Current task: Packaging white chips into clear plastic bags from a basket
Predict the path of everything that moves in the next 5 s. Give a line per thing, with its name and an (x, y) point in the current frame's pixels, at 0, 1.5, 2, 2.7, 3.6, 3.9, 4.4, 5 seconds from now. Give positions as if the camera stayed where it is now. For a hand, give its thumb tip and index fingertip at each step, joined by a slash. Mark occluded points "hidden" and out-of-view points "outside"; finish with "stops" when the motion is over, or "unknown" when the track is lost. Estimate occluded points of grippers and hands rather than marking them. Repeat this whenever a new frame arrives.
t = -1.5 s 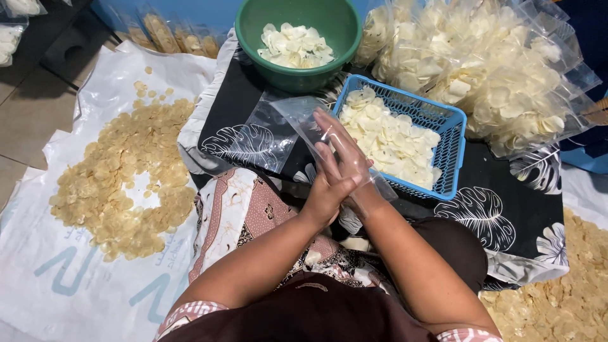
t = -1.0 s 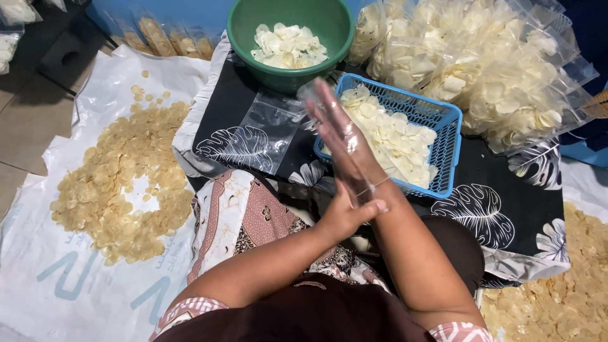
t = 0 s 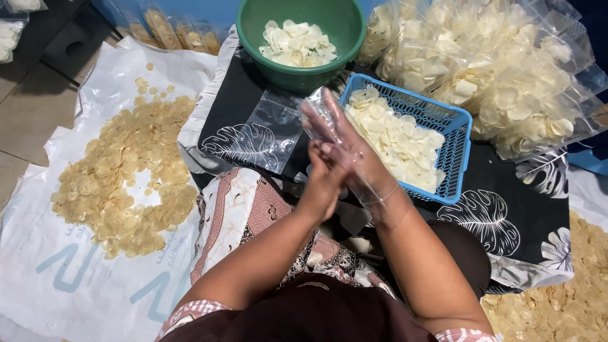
clear plastic bag: (350, 157) (355, 164) (348, 174) (335, 155) (265, 128) (285, 123) (300, 136) (334, 144)
left hand: (352, 158)/(319, 134) (325, 143)/(305, 112) (299, 128)/(307, 111) (280, 131)/(285, 107) (212, 129)/(233, 94) (259, 131)/(256, 103) (301, 146)/(282, 100) (347, 168)/(351, 157)
right hand: (321, 146)/(325, 92) (331, 148)/(333, 98) (314, 163)/(311, 113) (311, 166)/(308, 129) (315, 199)/(299, 144) (315, 169)/(296, 143) (314, 178)/(300, 141) (319, 115)/(315, 94)

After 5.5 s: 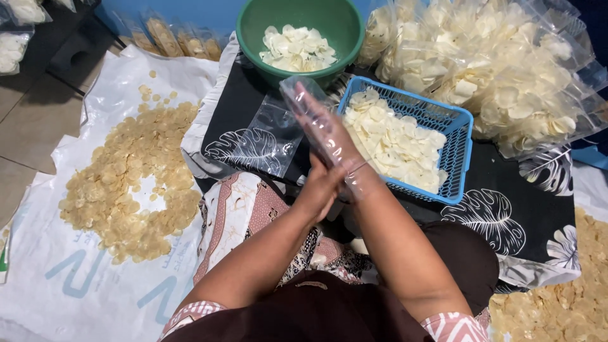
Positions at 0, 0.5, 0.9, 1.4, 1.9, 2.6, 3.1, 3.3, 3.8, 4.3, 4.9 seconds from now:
clear plastic bag: (325, 136) (337, 161) (338, 164) (324, 173) (321, 178) (317, 127) (335, 148) (338, 141) (319, 102) (340, 114) (337, 114)
left hand: (345, 162)/(333, 147) (348, 162)/(309, 138) (319, 143)/(291, 132) (273, 125)/(277, 106) (274, 123)/(281, 110) (290, 131)/(249, 93) (343, 185)/(342, 98) (348, 178)/(344, 93) (337, 132)/(299, 57) (350, 148)/(333, 79) (351, 144)/(327, 77)
right hand: (298, 123)/(297, 94) (308, 148)/(310, 102) (309, 147)/(306, 101) (280, 159)/(280, 115) (289, 165)/(280, 135) (368, 129)/(358, 134) (363, 125)/(355, 134) (374, 121)/(365, 119) (403, 154)/(402, 152) (400, 92)/(404, 83) (389, 147)/(390, 136)

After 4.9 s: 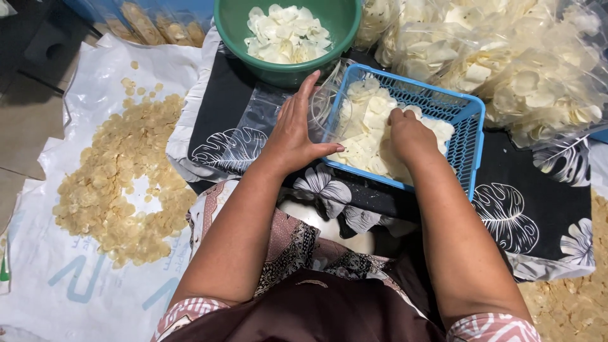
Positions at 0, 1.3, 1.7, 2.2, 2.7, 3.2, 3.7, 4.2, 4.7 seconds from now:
left hand: (345, 147)/(313, 71) (339, 150)/(311, 73) (339, 148)/(308, 72) (342, 148)/(312, 73) (346, 155)/(325, 80) stops
right hand: (390, 139)/(391, 125) (340, 163)/(342, 130) (408, 128)/(401, 123) (415, 111)/(411, 103) (405, 99)/(396, 81) (415, 130)/(415, 128) (398, 92)/(398, 68) (385, 142)/(375, 131) (421, 95)/(423, 92)

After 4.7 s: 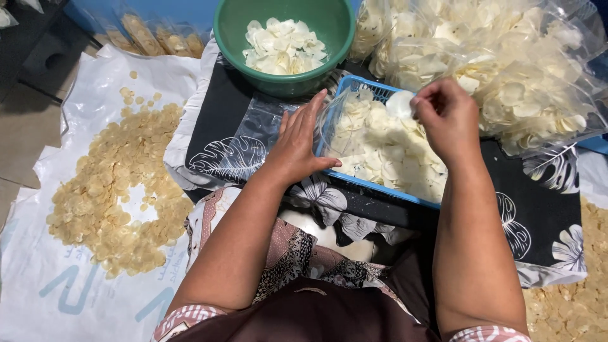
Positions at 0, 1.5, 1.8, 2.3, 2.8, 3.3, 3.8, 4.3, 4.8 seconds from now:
right hand: (413, 105)/(416, 102) (420, 101)/(416, 91) (390, 106)/(387, 87) (411, 176)/(422, 144) (420, 148)/(416, 139) (396, 157)/(400, 137) (409, 122)/(406, 121) (403, 119)/(396, 110) (366, 146)/(368, 139)

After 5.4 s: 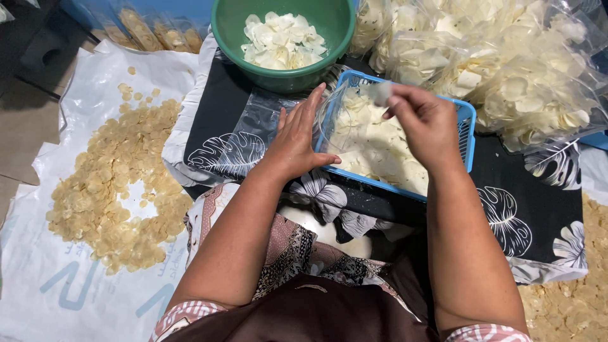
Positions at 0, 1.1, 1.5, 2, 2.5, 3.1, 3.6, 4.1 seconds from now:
right hand: (393, 103)/(387, 86) (406, 98)/(404, 94) (406, 113)/(401, 104) (399, 144)/(392, 142) (407, 95)/(396, 69) (390, 149)/(386, 139) (392, 130)/(391, 131) (382, 106)/(379, 91)

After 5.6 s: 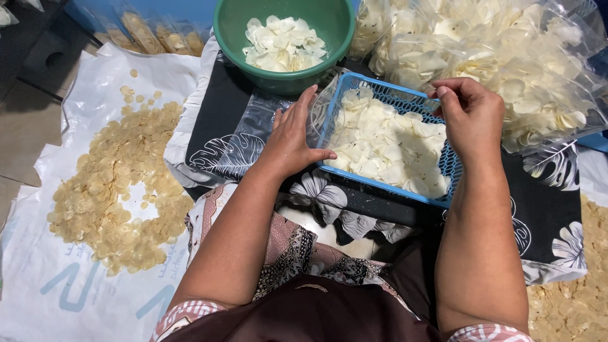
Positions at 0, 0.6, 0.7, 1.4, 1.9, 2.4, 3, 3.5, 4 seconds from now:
right hand: (443, 91)/(436, 87) (409, 147)/(407, 132) (408, 148)/(407, 131) (407, 148)/(407, 129) (407, 149)/(406, 129) (407, 148)/(406, 129) (403, 158)/(401, 141) (400, 159)/(399, 144) (394, 155)/(385, 140)

